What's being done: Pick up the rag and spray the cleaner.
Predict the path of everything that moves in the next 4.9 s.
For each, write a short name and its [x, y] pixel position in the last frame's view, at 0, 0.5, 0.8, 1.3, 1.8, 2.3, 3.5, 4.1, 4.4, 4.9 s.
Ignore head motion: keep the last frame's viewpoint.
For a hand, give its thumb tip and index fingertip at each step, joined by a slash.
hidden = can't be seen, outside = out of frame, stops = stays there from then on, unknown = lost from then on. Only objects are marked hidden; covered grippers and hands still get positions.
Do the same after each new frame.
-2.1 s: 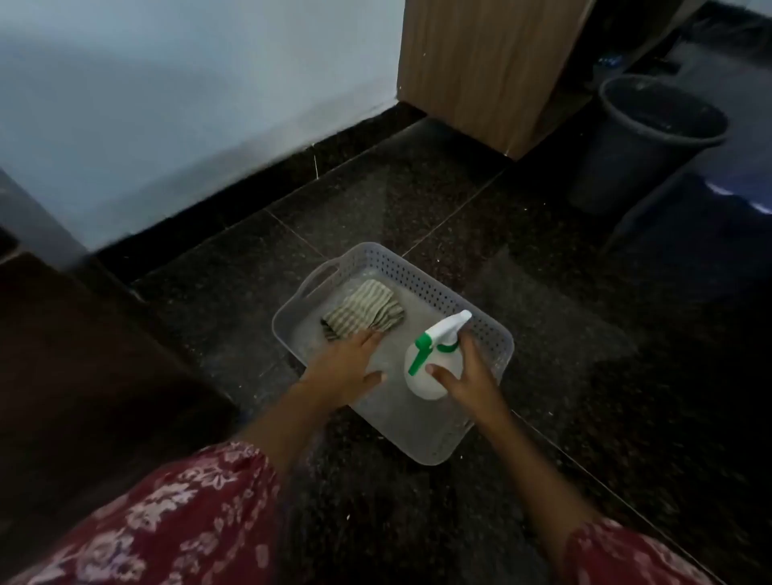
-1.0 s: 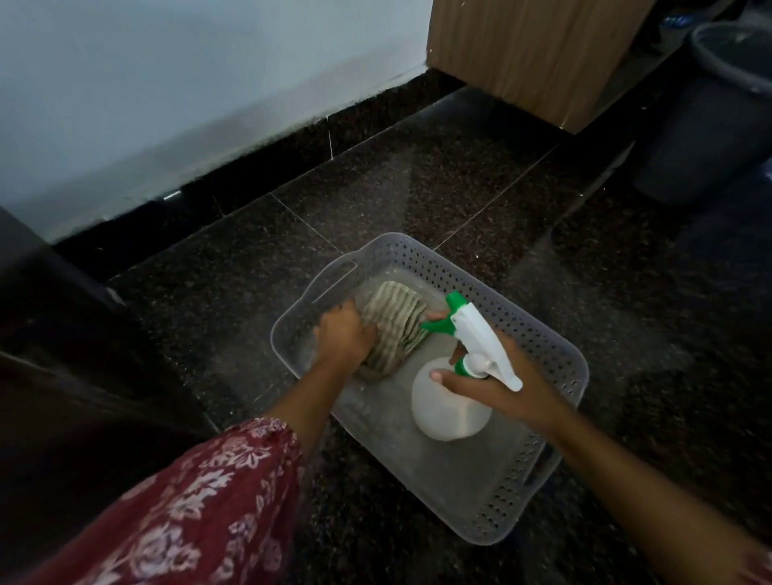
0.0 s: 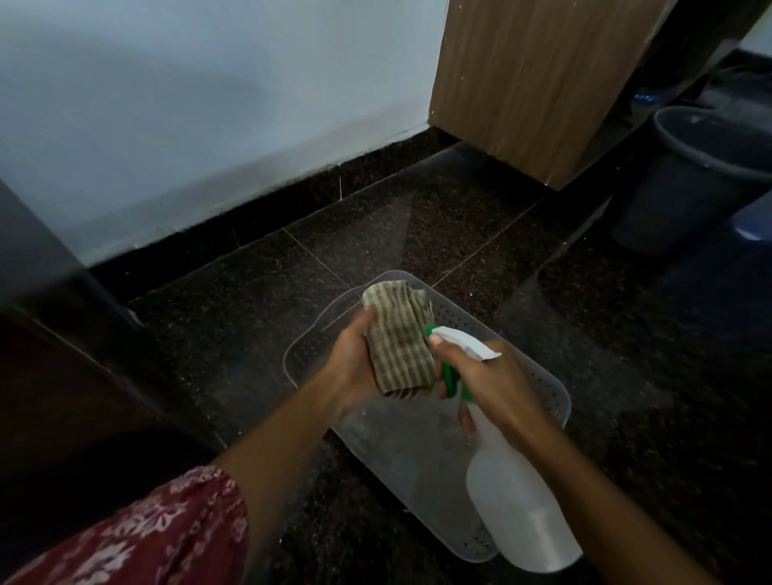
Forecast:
green checked rag: [399, 337] [400, 333] [400, 330] [415, 330] [421, 329] [419, 324] [417, 318] [405, 323] [399, 322] [473, 309]
white spray bottle with green trigger: [507, 464] [503, 474] [519, 486] [539, 494] [538, 479] [552, 496] [534, 478] [474, 414] [473, 428] [480, 451]
left hand: [377, 307]/[416, 321] [368, 305]/[394, 313] [365, 306]/[389, 309] [382, 307]/[399, 306] [389, 305]/[409, 307] [385, 301]/[405, 305] [381, 295]/[400, 294] [372, 298]/[383, 289] [365, 295]/[375, 283] [429, 273]/[438, 259]
right hand: [427, 335]/[429, 375] [440, 345]/[429, 365] [448, 358]/[439, 388] [470, 359]/[464, 387] [469, 348]/[460, 374] [470, 360]/[467, 389] [470, 348]/[459, 367] [459, 361]/[453, 343] [450, 415]/[468, 358] [503, 279]/[460, 284]

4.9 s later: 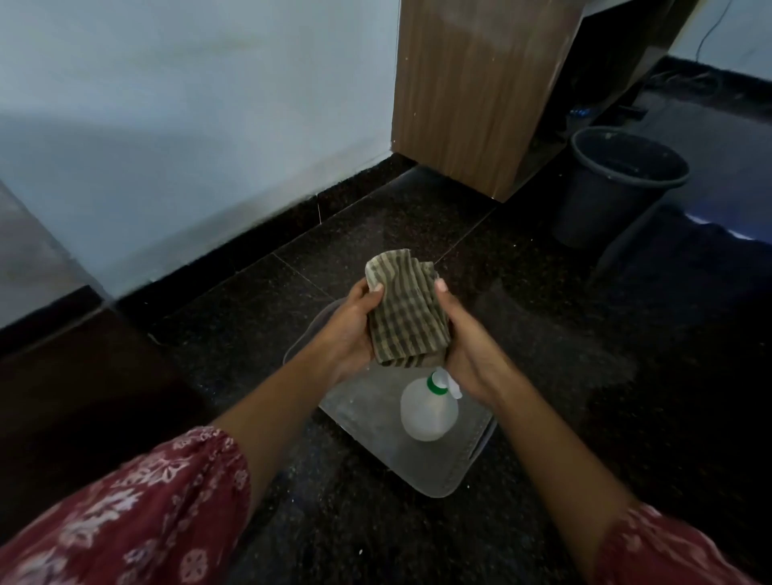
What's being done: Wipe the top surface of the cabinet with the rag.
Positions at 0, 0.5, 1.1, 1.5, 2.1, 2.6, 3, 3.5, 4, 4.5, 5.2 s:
green checked rag: [407, 308] [375, 278] hidden hidden hidden hidden hidden hidden hidden hidden hidden
left hand: [383, 285]/[390, 274] [326, 247]/[325, 242] unknown
right hand: [428, 286]/[403, 292] [371, 268]/[353, 246] unknown

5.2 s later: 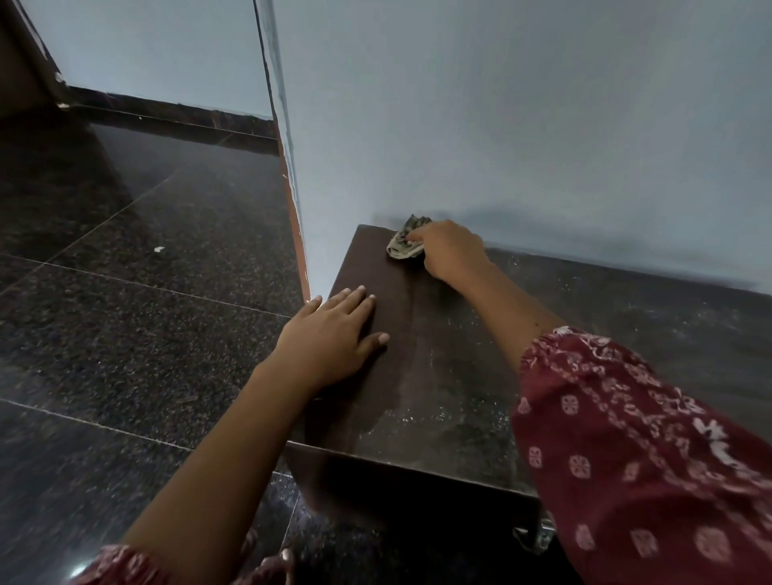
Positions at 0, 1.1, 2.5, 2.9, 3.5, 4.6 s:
green checked rag: [410, 238] [430, 441] [466, 347] [484, 445] [496, 343] [529, 393]
left hand: [389, 328]/[379, 283] [379, 489]/[377, 327] [434, 490]/[410, 324] [462, 531]/[433, 337] [499, 470]/[449, 325] [481, 485]/[455, 332]
right hand: [437, 248]/[407, 232] [466, 473]/[428, 468] [487, 369]/[453, 337] [537, 502]/[473, 462] [531, 343]/[479, 316] [551, 421]/[509, 372]

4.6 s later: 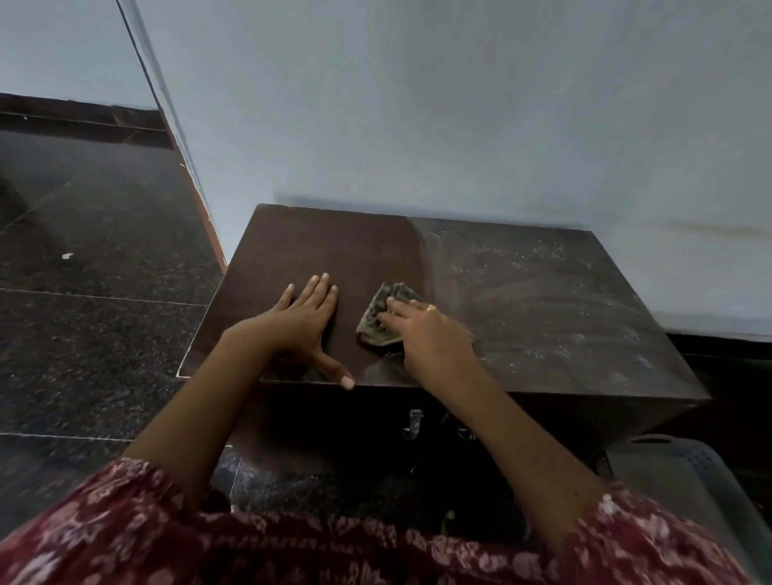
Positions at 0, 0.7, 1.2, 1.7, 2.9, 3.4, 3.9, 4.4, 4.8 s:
green checked rag: [387, 315] [426, 352] [416, 232] [433, 244] [472, 288] [461, 225] [494, 307] [541, 378] [517, 295]
left hand: [354, 386]/[337, 281] [387, 399]/[372, 286] [422, 318]/[386, 263] [426, 306]/[385, 266] [457, 319]/[413, 276] [459, 324]/[416, 275] [440, 323]/[410, 281] [463, 322]/[438, 285] [475, 308]/[448, 278]
right hand: [402, 331]/[374, 302] [458, 351]/[403, 336] [440, 238]/[407, 228] [451, 262]/[428, 247] [499, 291]/[459, 269] [477, 242]/[456, 228] [516, 332]/[484, 299] [575, 394]/[517, 360] [544, 307]/[505, 284]

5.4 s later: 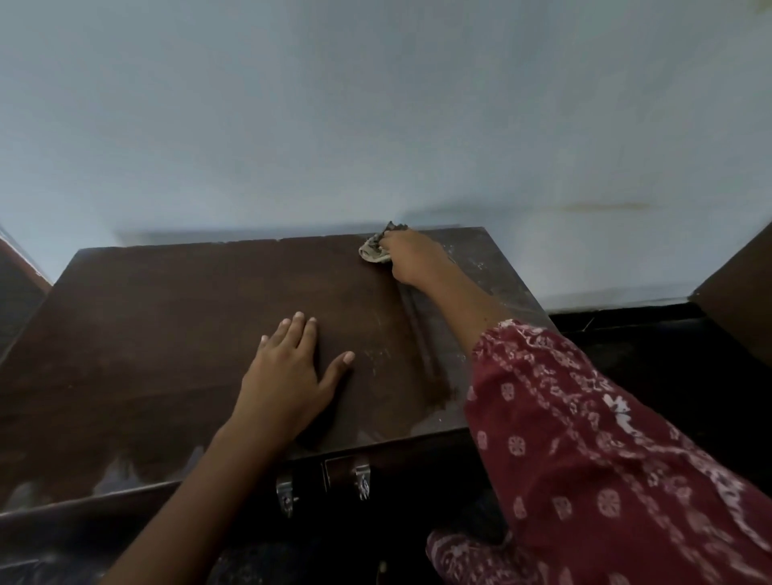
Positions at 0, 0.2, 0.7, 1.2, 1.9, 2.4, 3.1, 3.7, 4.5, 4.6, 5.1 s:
green checked rag: [384, 244] [401, 275] [442, 387] [459, 345] [427, 235] [486, 312] [538, 347] [536, 299] [426, 222] [448, 220] [504, 249]
left hand: [349, 347]/[313, 306] [360, 355]/[312, 310] [430, 460]/[389, 335] [448, 432]/[396, 316] [456, 387]/[404, 302] [450, 379]/[399, 312] [509, 397]/[472, 326] [527, 320]/[534, 286] [426, 234]/[424, 212] [443, 234]/[443, 212] [498, 267]/[502, 245]
right hand: [400, 260]/[386, 250] [418, 296]/[402, 282] [470, 413]/[420, 370] [490, 361]/[440, 328] [442, 248]/[432, 238] [501, 334]/[476, 303] [548, 375]/[525, 329] [534, 329]/[531, 287] [428, 239]/[430, 215] [445, 237]/[449, 214] [498, 273]/[508, 249]

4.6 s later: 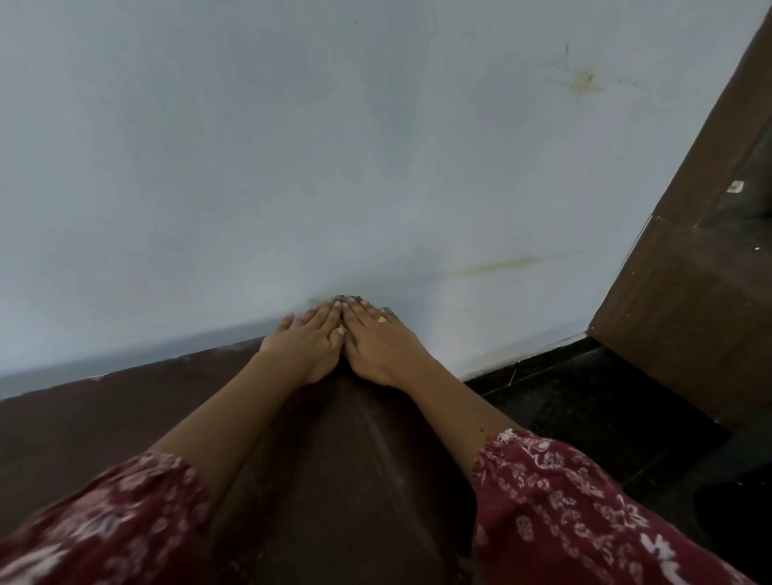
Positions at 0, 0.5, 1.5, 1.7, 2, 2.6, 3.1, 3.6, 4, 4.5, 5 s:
green checked rag: [344, 309] [413, 336] [490, 456] [467, 424] [373, 352] [356, 321] [295, 407] [422, 460] [299, 547] [350, 555] [318, 351]
left hand: [340, 327]/[337, 300] [412, 361]/[411, 330] [492, 493]/[481, 429] [465, 454]/[454, 398] [373, 374]/[369, 339] [345, 342]/[348, 312] [292, 447]/[285, 408] [433, 496]/[422, 424] outside/[305, 506] outside/[350, 496] [317, 367]/[318, 331]
right hand: [344, 331]/[345, 300] [413, 368]/[419, 333] [516, 535]/[492, 432] [487, 494]/[464, 400] [377, 383]/[380, 339] [352, 346]/[360, 312] [293, 469]/[301, 398] [435, 524]/[441, 440] outside/[326, 523] outside/[365, 520] [317, 381]/[329, 333]

